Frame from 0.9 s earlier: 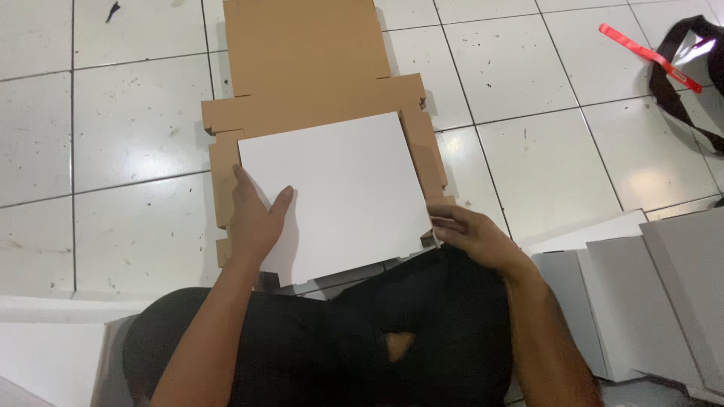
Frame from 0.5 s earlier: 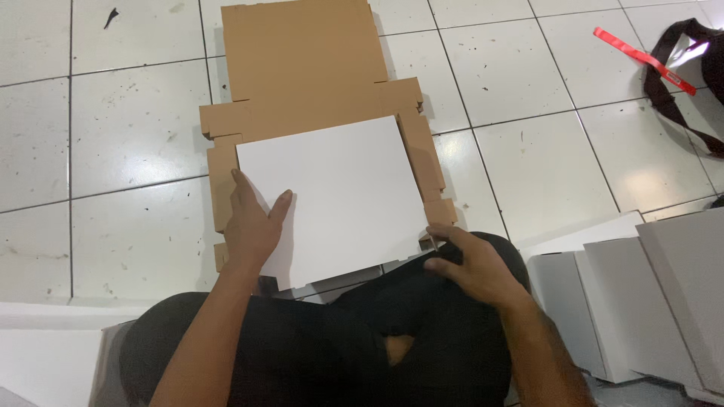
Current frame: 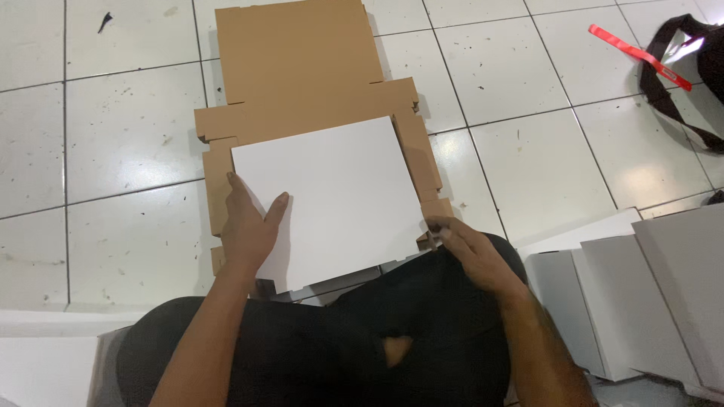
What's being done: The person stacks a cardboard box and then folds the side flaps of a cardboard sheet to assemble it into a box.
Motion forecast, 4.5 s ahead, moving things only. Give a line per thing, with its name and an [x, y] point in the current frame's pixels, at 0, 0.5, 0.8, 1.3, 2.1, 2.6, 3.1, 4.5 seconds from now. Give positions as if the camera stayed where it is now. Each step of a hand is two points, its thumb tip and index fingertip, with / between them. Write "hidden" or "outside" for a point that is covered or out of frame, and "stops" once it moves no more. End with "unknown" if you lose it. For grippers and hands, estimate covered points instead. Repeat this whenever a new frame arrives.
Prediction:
right hand: [438, 226]/[428, 219] [424, 225]/[424, 207] [444, 238]/[445, 242] [426, 249]/[434, 233] [414, 239]/[414, 239] [386, 269]/[386, 269] [440, 219]/[433, 210] [348, 152]/[370, 122]

